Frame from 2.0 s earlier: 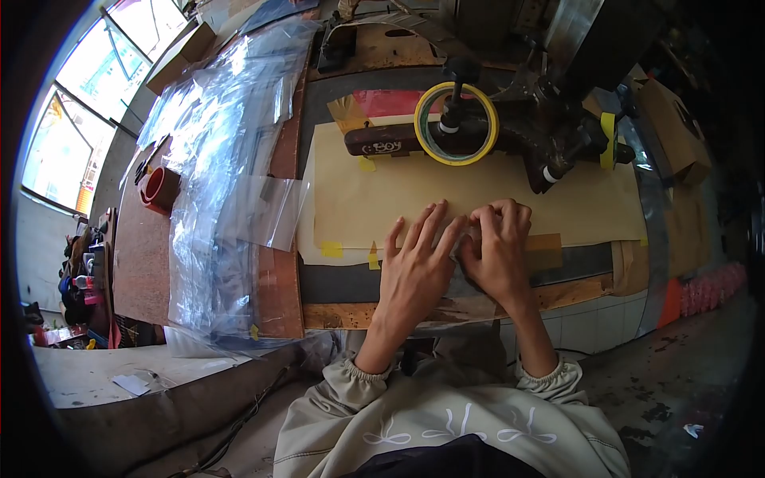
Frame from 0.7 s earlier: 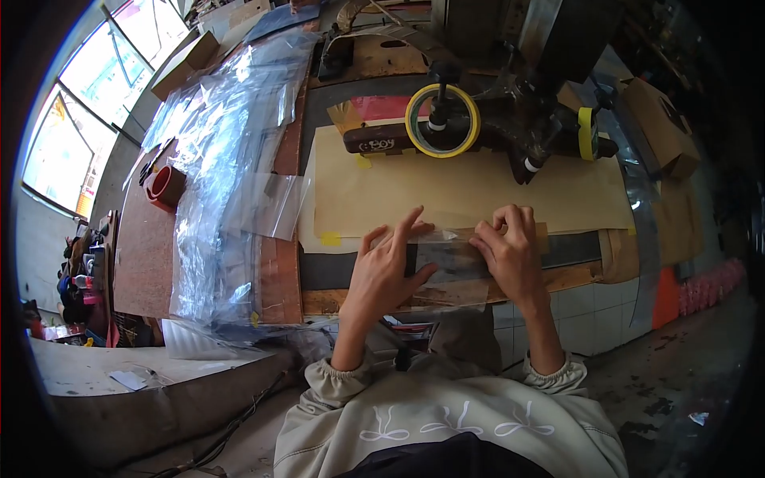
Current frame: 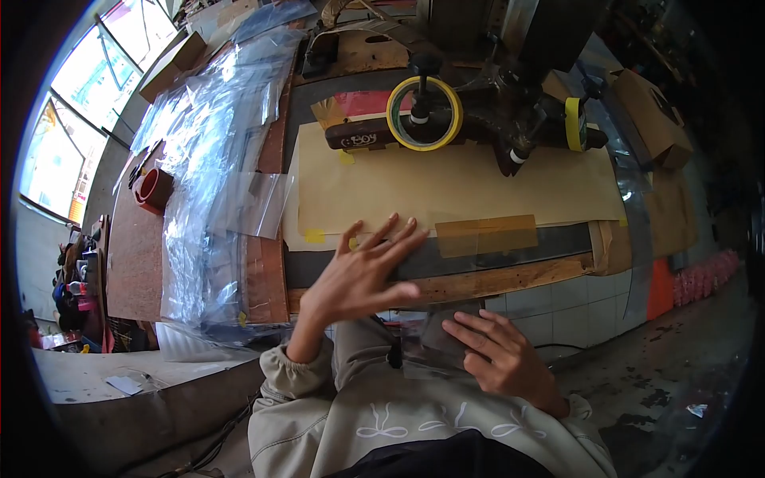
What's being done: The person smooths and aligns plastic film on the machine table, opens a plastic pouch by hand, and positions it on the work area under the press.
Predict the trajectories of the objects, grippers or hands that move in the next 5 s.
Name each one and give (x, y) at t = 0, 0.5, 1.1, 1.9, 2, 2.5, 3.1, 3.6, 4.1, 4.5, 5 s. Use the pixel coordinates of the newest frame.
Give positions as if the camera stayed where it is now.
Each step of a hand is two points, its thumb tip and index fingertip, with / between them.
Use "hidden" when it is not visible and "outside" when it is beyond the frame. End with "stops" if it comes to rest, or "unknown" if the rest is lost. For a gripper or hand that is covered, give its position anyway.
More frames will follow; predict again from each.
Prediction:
clear plastic pouch: (442, 335) (458, 272) (454, 235) (462, 284) (463, 289) (459, 281) (451, 279) (449, 274) (450, 269) (455, 263) (456, 261)
left hand: (421, 307)/(420, 233) (441, 243)/(415, 188) (416, 222)/(388, 181) (434, 298)/(418, 258) (420, 296)/(411, 253) (447, 286)/(419, 233) (441, 279)/(415, 225) (432, 263)/(413, 217) (426, 257)/(414, 214) (429, 253)/(416, 209) (428, 252)/(416, 207)
right hand: (465, 357)/(482, 364) (473, 278)/(485, 239) (450, 236)/(493, 178) (473, 275)/(474, 268) (472, 281)/(476, 272) (469, 264)/(462, 219) (455, 251)/(463, 218) (454, 242)/(463, 204) (455, 238)/(465, 198) (458, 234)/(466, 193) (457, 232)/(466, 191)

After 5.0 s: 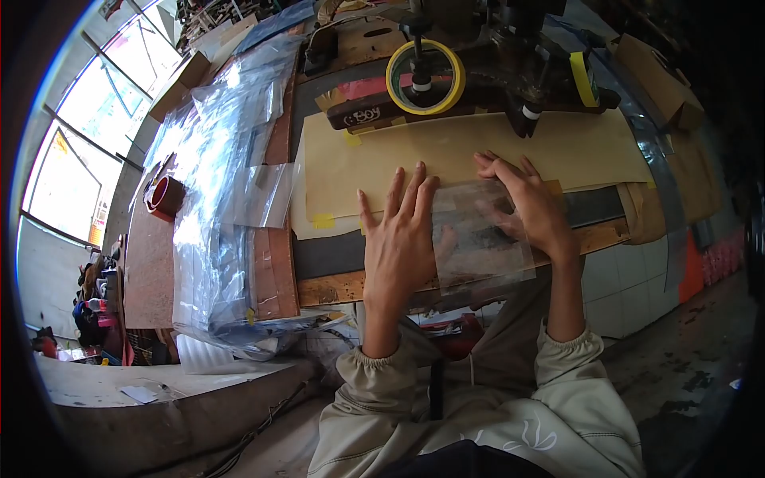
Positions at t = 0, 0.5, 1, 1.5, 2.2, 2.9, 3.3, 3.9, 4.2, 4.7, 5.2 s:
right hand: (478, 202)/(481, 157) (479, 203)/(481, 157) (479, 203)/(482, 162) (485, 202)/(485, 165) (509, 212)/(503, 188) (517, 222)/(505, 202) (516, 225)/(504, 208) stops

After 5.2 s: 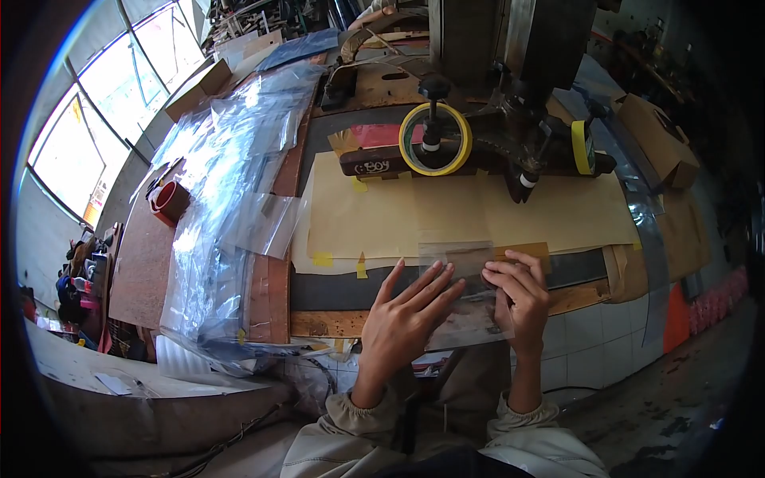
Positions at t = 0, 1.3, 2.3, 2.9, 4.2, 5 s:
clear plastic pouch: (465, 296) (459, 293) (459, 297) (459, 297) (458, 284) (464, 280)
left hand: (448, 312)/(464, 281) (440, 290)/(411, 237) (428, 326)/(436, 302) (429, 328)/(438, 304) (434, 250)/(436, 229) (425, 251)/(428, 234)
right hand: (498, 282)/(488, 271) (486, 282)/(484, 262) (496, 245)/(478, 230) (453, 238)/(447, 213) (457, 220)/(439, 196) (448, 221)/(449, 202)

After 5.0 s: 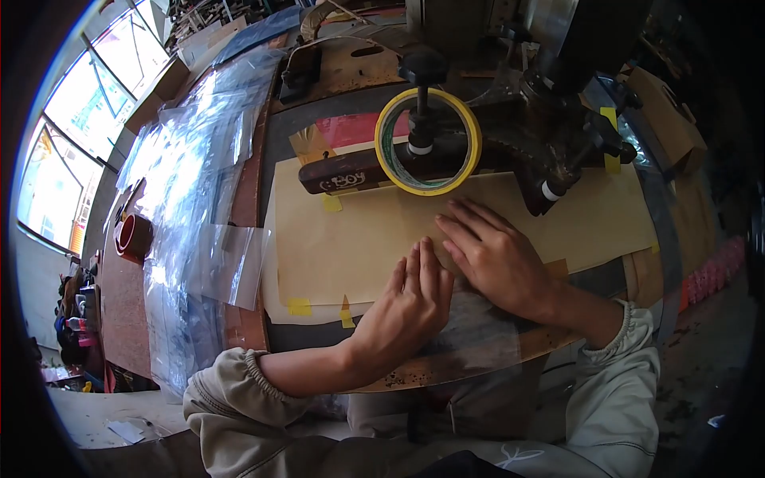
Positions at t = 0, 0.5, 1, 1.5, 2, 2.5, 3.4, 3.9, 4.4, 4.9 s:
left hand: (422, 285)/(423, 264) (421, 279)/(423, 257) (422, 279)/(424, 256) (418, 274)/(424, 245) (418, 270)/(424, 237) stops
right hand: (448, 246)/(447, 219) (449, 238)/(446, 213) (447, 247)/(450, 215) (447, 238)/(448, 207) (448, 231)/(448, 201) (448, 228)/(448, 199) unknown

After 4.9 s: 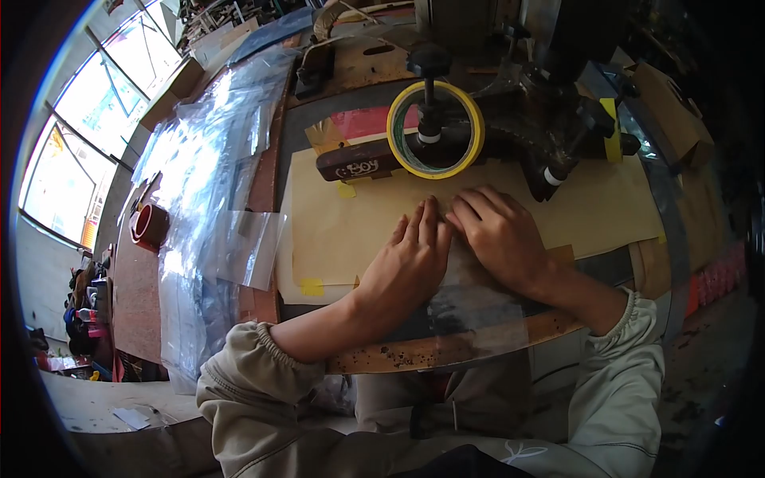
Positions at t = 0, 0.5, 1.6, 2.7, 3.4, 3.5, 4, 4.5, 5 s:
clear plastic pouch: (477, 299) (470, 296) (466, 291) stops
left hand: (429, 250)/(435, 219) (421, 250)/(428, 216) (436, 316)/(477, 283) (431, 322)/(476, 282) (431, 323)/(477, 281) (431, 323)/(477, 281) (435, 327)/(474, 283) (433, 326)/(475, 282) (427, 322)/(473, 282)
right hand: (456, 221)/(464, 212) (469, 266)/(473, 223) (482, 300)/(488, 269) unknown

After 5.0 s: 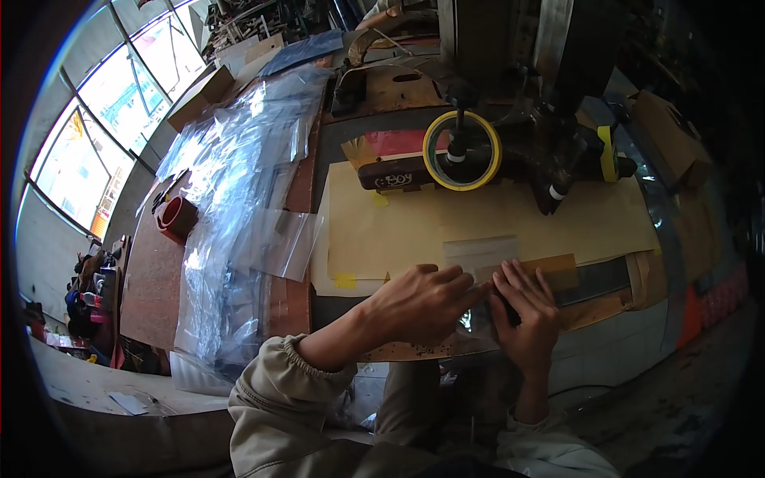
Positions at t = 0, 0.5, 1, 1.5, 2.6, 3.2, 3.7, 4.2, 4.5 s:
clear plastic pouch: (480, 287) (482, 290) (485, 294) (487, 295) (497, 359) (491, 347) (502, 314) (491, 311) (488, 312)
left hand: (448, 316)/(490, 279) (440, 269)/(468, 235) (444, 260)/(463, 239) (442, 259)/(456, 237) (490, 347)/(511, 309) (471, 303)/(476, 289) (471, 304)/(484, 285) (470, 332)/(491, 310) (484, 330)/(477, 295)
right hand: (495, 296)/(498, 275) (508, 293)/(505, 274) (524, 298)/(516, 284) (521, 275)/(523, 239) (528, 325)/(534, 311) (518, 310)/(553, 284) (522, 301)/(539, 296) (512, 257)/(518, 205) (476, 255)/(464, 226)

